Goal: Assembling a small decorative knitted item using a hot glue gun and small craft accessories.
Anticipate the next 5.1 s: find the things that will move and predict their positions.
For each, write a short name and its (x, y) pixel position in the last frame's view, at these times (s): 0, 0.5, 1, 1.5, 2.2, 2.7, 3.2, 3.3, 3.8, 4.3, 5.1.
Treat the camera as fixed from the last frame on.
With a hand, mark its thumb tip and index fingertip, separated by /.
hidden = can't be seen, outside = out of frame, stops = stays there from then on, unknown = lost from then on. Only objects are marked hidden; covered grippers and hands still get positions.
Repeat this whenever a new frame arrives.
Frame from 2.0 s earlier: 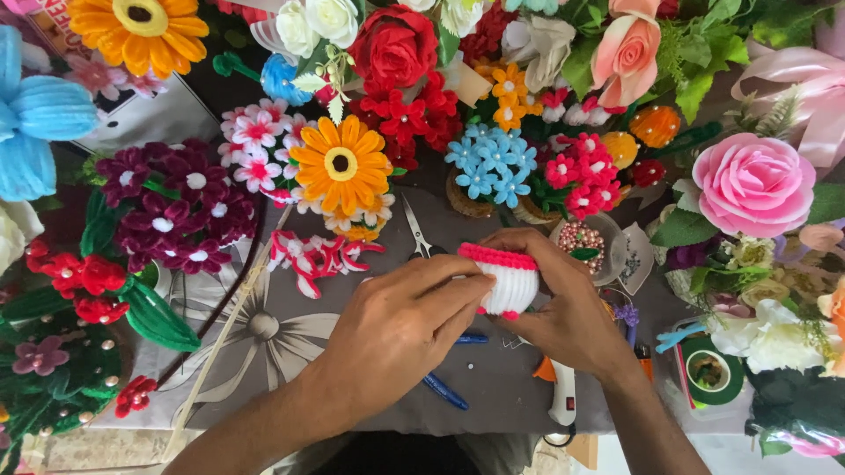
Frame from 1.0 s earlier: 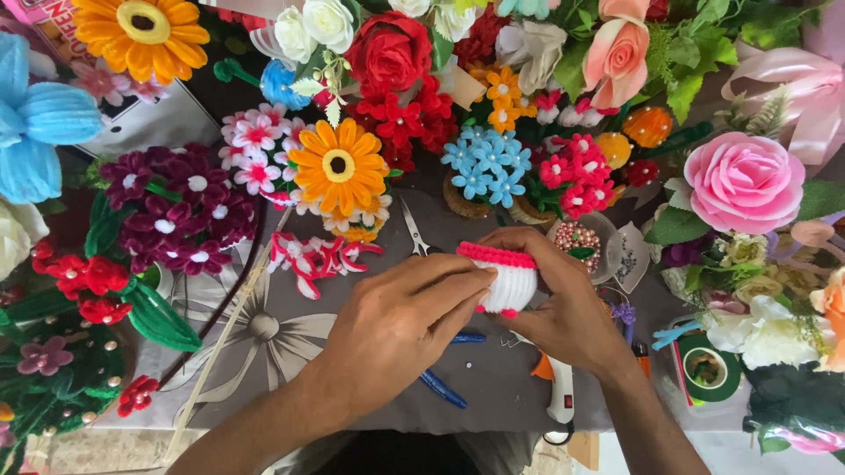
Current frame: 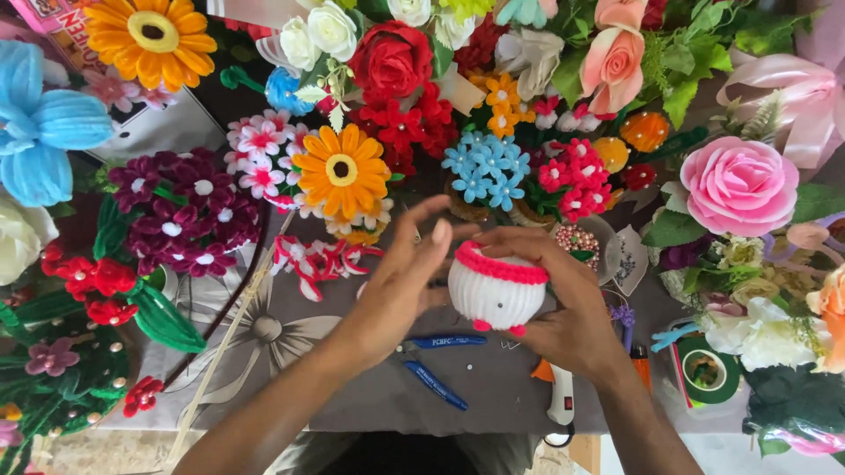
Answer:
white knitted pot with pink trim: (496, 286) (475, 254) (480, 273) stops
left hand: (441, 231)/(450, 201) (446, 202)/(477, 198) (449, 224)/(482, 223) (451, 231)/(478, 226) stops
right hand: (474, 322)/(488, 248) (470, 316)/(488, 209) (487, 308)/(494, 237) (476, 302)/(484, 238) (475, 298)/(480, 236) (470, 295)/(476, 238) (472, 292)/(473, 238) (472, 294)/(475, 236) (474, 290)/(477, 232) (475, 290)/(473, 236) (472, 291)/(470, 236)

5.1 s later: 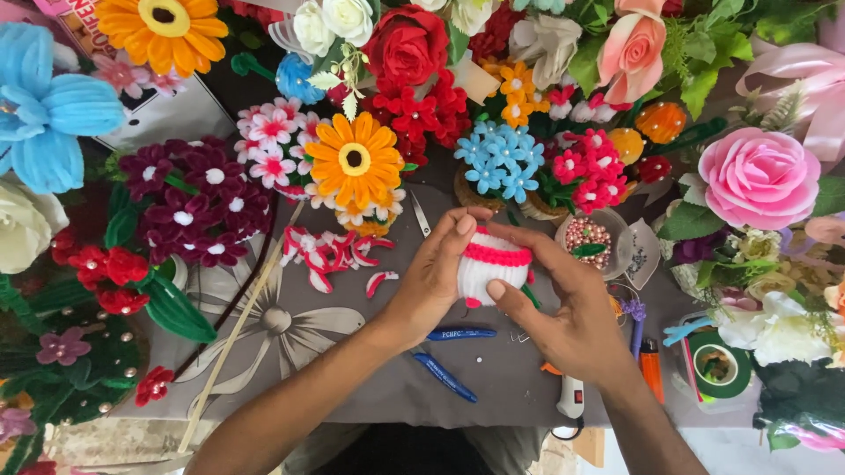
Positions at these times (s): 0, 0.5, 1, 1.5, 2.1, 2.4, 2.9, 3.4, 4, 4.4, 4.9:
white knitted pot with pink trim: (492, 265) (491, 265) (491, 265) (490, 263) (494, 266) (494, 268) (487, 266) (429, 313) (413, 313) (417, 307) (417, 307)
tiny bead eye: (478, 359) (478, 359) (478, 359) (478, 359) (478, 359) (478, 359) (478, 359) (478, 359) (477, 359) (499, 348) (519, 325)
left hand: (468, 222)/(491, 222) (465, 219)/(490, 217) (465, 221)/(488, 218) (467, 224)/(486, 219) (467, 226)/(488, 219) (469, 226)/(488, 220) (473, 224)/(498, 219) (443, 332)/(425, 273) (437, 324)/(423, 270) (461, 330)/(460, 316) (508, 329)/(518, 329)
right hand: (491, 285)/(488, 229) (496, 285)/(489, 227) (489, 285)/(490, 226) (487, 283)/(486, 229) (499, 286)/(494, 230) (492, 288)/(492, 230) (550, 301)/(564, 273) (491, 381)/(486, 367) (480, 371)/(482, 358) (502, 361)/(503, 362) (518, 338)/(525, 323)

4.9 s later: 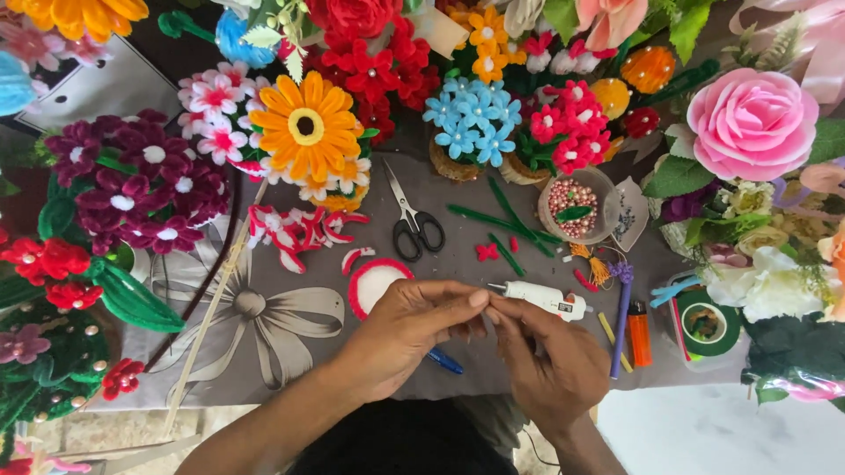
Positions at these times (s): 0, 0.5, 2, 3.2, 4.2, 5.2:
white hot glue gun: (544, 300) (544, 300) (549, 306) (562, 254) (547, 251) (548, 252)
tiny bead eye: (487, 300) (483, 294) (460, 278) (457, 197) stops
left hand: (483, 302)/(495, 302) (477, 303)/(488, 292) (447, 278)/(461, 277) (446, 206)/(459, 199) stops
right hand: (493, 311)/(500, 295) (486, 310)/(494, 289) (539, 348)/(564, 337) (556, 272)/(536, 241) (534, 267)/(522, 280) (533, 272)/(526, 277)

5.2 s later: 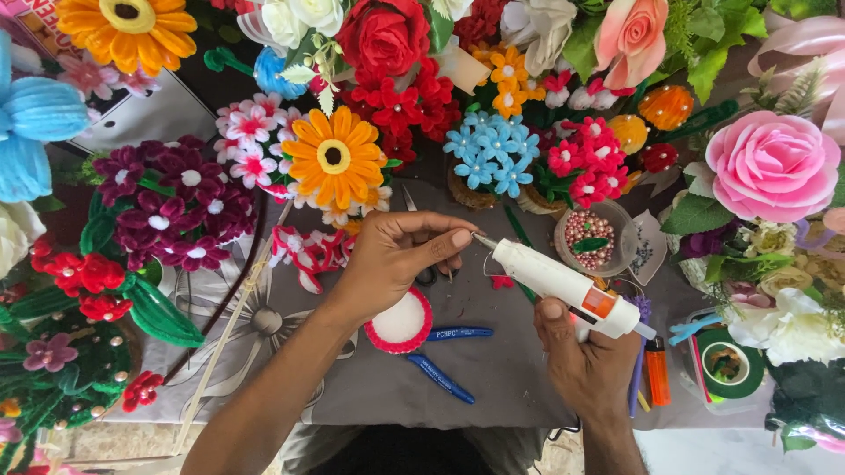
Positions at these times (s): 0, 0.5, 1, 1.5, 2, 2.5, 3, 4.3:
right hand: (549, 304)/(542, 308) (548, 304)/(545, 306) (550, 306)/(546, 306) (548, 308)/(550, 298) (548, 312)/(549, 308) (552, 312)/(550, 310) (553, 310)/(561, 287) (557, 306)/(550, 303)

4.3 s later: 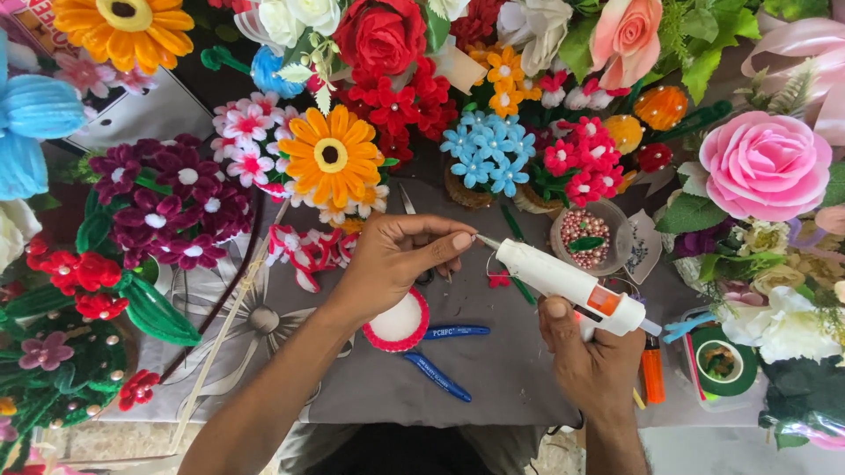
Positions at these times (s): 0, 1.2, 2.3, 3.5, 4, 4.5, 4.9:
white knitted pot with pink trim: (396, 319) (396, 319) (396, 319) (384, 328) (426, 325) (482, 309) (479, 303)
white hot glue gun: (569, 285) (577, 316) (549, 323) (507, 331) stops
tiny bead eye: (473, 236) (444, 243) (440, 269) (429, 261) (420, 273) hidden hidden
left hand: (464, 243)/(475, 234) (436, 245)/(449, 238) (435, 269)/(449, 265) (417, 264)/(436, 258) (412, 278)/(424, 268) (461, 346)/(472, 327) (455, 330)/(468, 314)
right hand: (552, 304)/(546, 301) (558, 324)/(555, 354) (549, 333)/(584, 397) (372, 353)/(398, 263) (432, 356)/(443, 293) (483, 347)/(497, 279) (477, 337)/(491, 275)

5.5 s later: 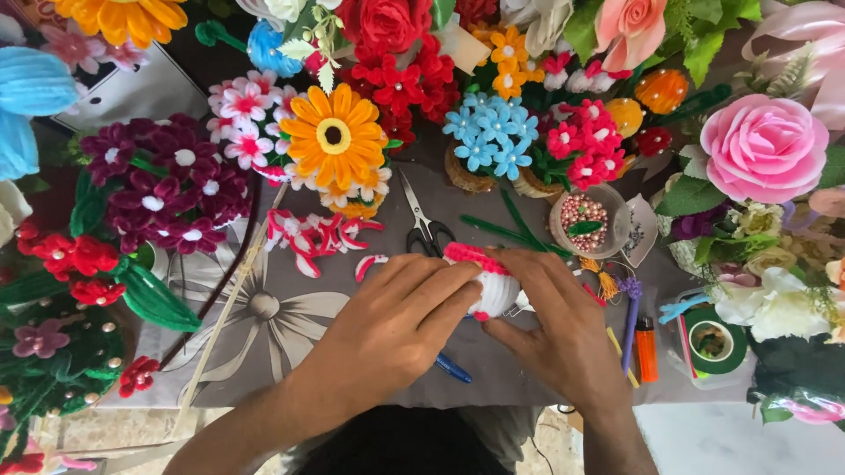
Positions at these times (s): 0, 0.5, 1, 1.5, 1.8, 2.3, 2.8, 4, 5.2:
white knitted pot with pink trim: (488, 281) (491, 283) (490, 284) (485, 283) (484, 285) (484, 285) (480, 286) (464, 312) (457, 269)
tiny bead eye: hidden hidden hidden hidden hidden hidden hidden (489, 321) (473, 286)
left hand: (463, 296)/(474, 287) (464, 297)/(475, 293) (464, 295)/(476, 294) (459, 297)/(474, 291) (458, 299)/(473, 291) (469, 300)/(475, 286) (477, 315)/(484, 279) (426, 240)/(454, 219) (443, 210)/(473, 199)
right hand: (477, 315)/(494, 256) (480, 314)/(493, 259) (478, 315)/(493, 258) (478, 316)/(493, 258) (476, 315)/(492, 258) (477, 316)/(490, 257) (476, 312)/(488, 257) (469, 342)/(498, 274) (475, 301)/(490, 282)

